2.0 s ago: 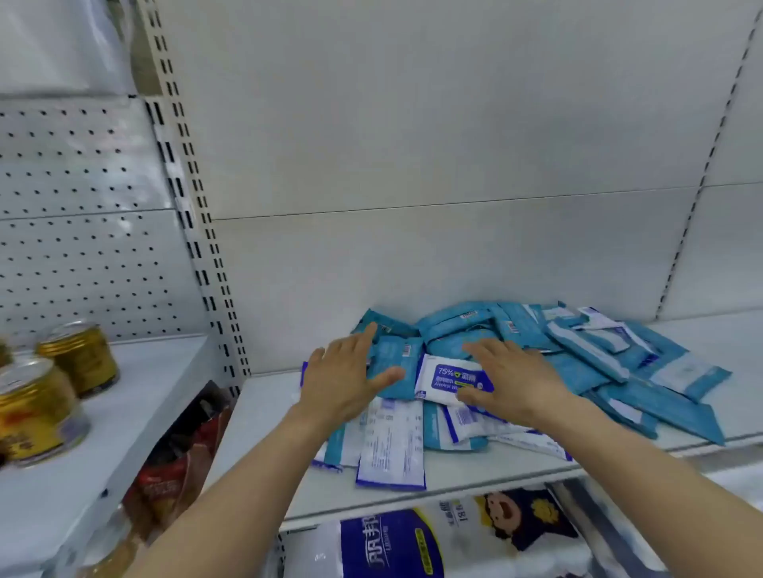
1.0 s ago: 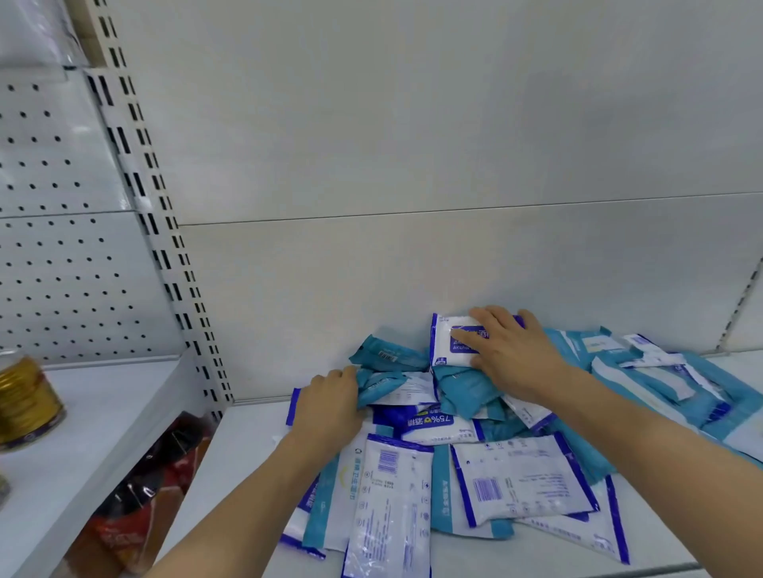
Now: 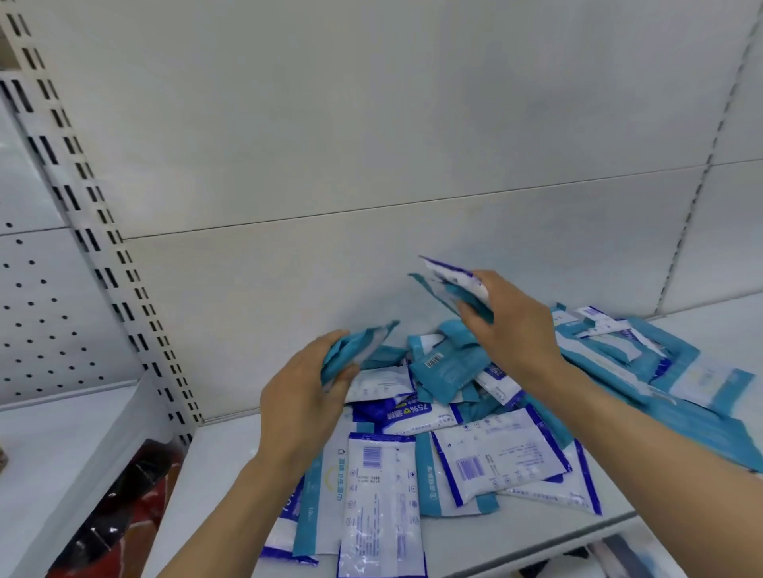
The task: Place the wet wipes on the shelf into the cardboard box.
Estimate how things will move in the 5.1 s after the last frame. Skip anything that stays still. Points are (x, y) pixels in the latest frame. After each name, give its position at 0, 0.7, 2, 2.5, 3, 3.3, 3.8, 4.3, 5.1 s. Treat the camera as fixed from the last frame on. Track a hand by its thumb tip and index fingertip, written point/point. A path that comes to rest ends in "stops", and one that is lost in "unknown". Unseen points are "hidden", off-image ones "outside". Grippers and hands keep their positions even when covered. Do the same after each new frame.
bunch of teal wet wipe packs: (355, 349) outside outside outside outside outside outside outside outside
bunch of teal and white wet wipe packs: (454, 287) outside outside outside outside outside outside outside outside
left hand: (353, 363)/(345, 330) outside outside outside outside outside outside outside outside
right hand: (462, 302)/(464, 277) outside outside outside outside outside outside outside outside

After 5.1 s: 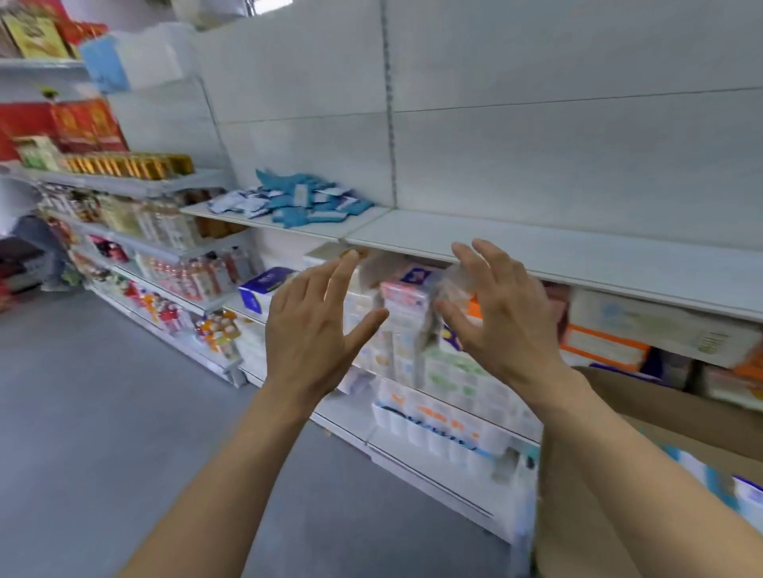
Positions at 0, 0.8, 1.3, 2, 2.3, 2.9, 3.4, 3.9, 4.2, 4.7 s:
bunch of white and teal wet wipe packs: hidden (226, 201) (226, 201) (226, 201) (233, 197) (226, 193) (213, 191) (211, 184) (224, 184) (258, 207)
bunch of white wet wipe packs with blue edges: hidden (254, 206) (254, 206) (254, 206) (250, 203) (252, 199) (247, 211) (232, 188) (235, 186) (260, 219)
left hand: (370, 300)/(339, 253) (212, 230)/(201, 212) (219, 197)/(212, 183) (226, 207)/(222, 189) (231, 206)/(224, 185) (227, 197)/(223, 193) (214, 190)/(213, 191) (209, 186)/(211, 183) (221, 189)/(225, 186) (249, 211)/(259, 206)
right hand: (430, 295)/(449, 248) (257, 229)/(264, 206) (253, 198)/(259, 183) (235, 208)/(251, 192) (240, 204)/(250, 190) (245, 196)/(253, 192) (240, 219)/(251, 203) (231, 192)/(237, 184) (232, 192)/(240, 184) (252, 227)/(260, 217)

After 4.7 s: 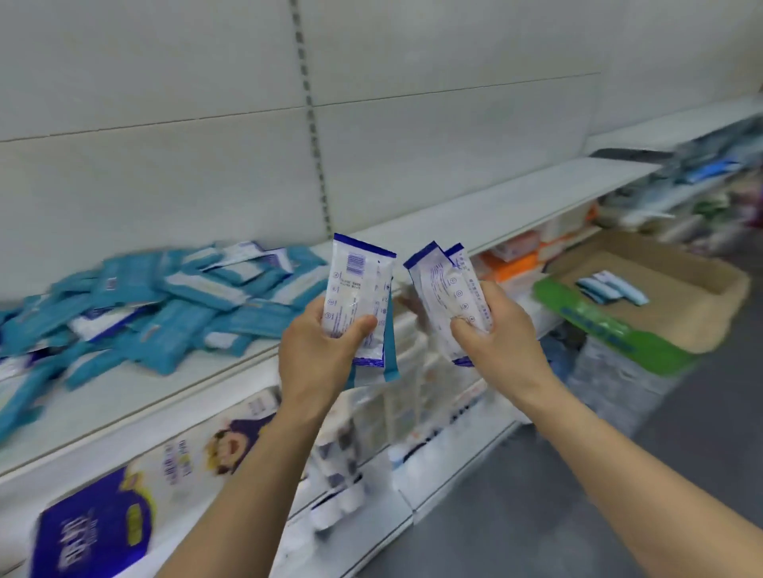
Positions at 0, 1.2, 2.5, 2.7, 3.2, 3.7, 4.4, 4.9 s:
bunch of white and teal wet wipe packs: (359, 304) (671, 224) (653, 300) (656, 295) (656, 295) hidden hidden hidden
bunch of white wet wipe packs with blue edges: (451, 300) (690, 238) (632, 328) (650, 315) (654, 310) stops
left hand: (375, 315)/(355, 302) (684, 223)/(668, 222) (668, 305)/(649, 303) (671, 286)/(641, 286) (739, 244)/(700, 239) outside/(747, 290) (416, 369)/(293, 372) outside
right hand: (460, 320)/(454, 296) (728, 225)/(724, 217) (679, 302)/(651, 291) (681, 281)/(656, 273) (739, 238)/(713, 219) (727, 286)/(693, 246) (392, 336)/(352, 274) (64, 403)/(39, 327)

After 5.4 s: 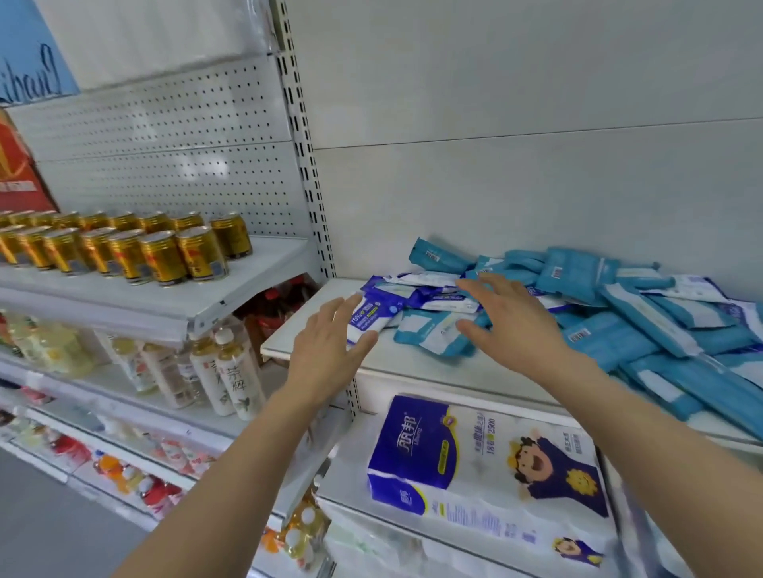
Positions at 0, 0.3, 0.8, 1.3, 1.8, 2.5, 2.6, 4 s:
bunch of dark blue and white wet wipe packs: (373, 312) (373, 312) (359, 317) (319, 270) (413, 294) outside outside hidden
bunch of white 75% alcohol and teal wipe packs: (429, 269) (429, 269) (425, 267) (399, 230) (500, 291) hidden hidden hidden
left hand: (374, 328)/(357, 289) (389, 313)/(346, 285) (379, 311)/(341, 286) (334, 261)/(321, 257) (434, 282)/(420, 265) outside unknown
right hand: (458, 318)/(460, 275) (426, 286)/(446, 234) (427, 275)/(435, 262) (407, 241)/(413, 227) (499, 299)/(524, 309) unknown

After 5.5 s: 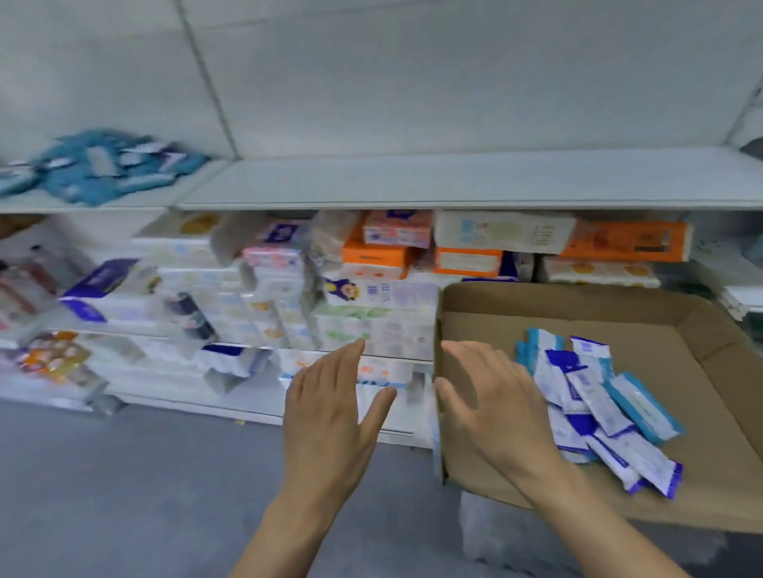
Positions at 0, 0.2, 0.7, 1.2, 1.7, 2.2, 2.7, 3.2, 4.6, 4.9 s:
bunch of teal and blue-edged wet wipe packs: hidden hidden hidden hidden (9, 168) (9, 168) (9, 168) (18, 166) outside outside
bunch of white and dark blue wet wipe packs: hidden hidden hidden hidden (34, 168) (34, 168) (34, 168) (40, 164) outside outside
left hand: (379, 388)/(354, 346) (273, 414)/(249, 372) (80, 352)/(59, 336) outside outside outside outside (14, 176)/(34, 154) outside outside
right hand: (432, 383)/(433, 353) (329, 397)/(330, 361) (136, 326)/(136, 302) outside outside outside (4, 178)/(14, 148) (41, 167)/(49, 157) outside outside

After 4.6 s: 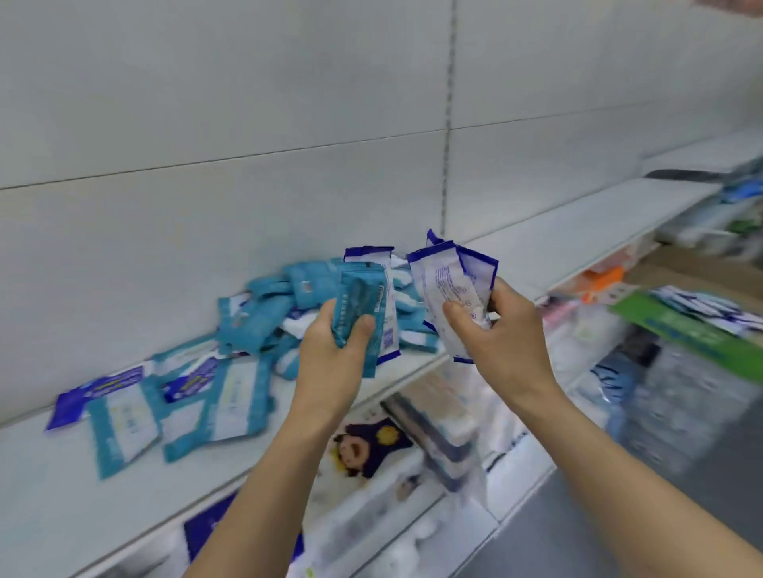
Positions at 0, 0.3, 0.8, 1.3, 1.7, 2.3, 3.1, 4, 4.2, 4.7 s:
bunch of teal and blue-edged wet wipe packs: (365, 310) (603, 340) outside outside outside outside (664, 288) outside hidden hidden
bunch of white and dark blue wet wipe packs: (453, 296) (704, 337) outside outside outside outside (678, 284) outside outside hidden
left hand: (376, 315)/(381, 306) (599, 345)/(603, 332) outside outside outside outside (683, 297)/(660, 287) outside outside outside
right hand: (460, 303)/(467, 301) (710, 344)/(714, 335) outside outside outside outside (690, 288)/(681, 286) outside outside outside

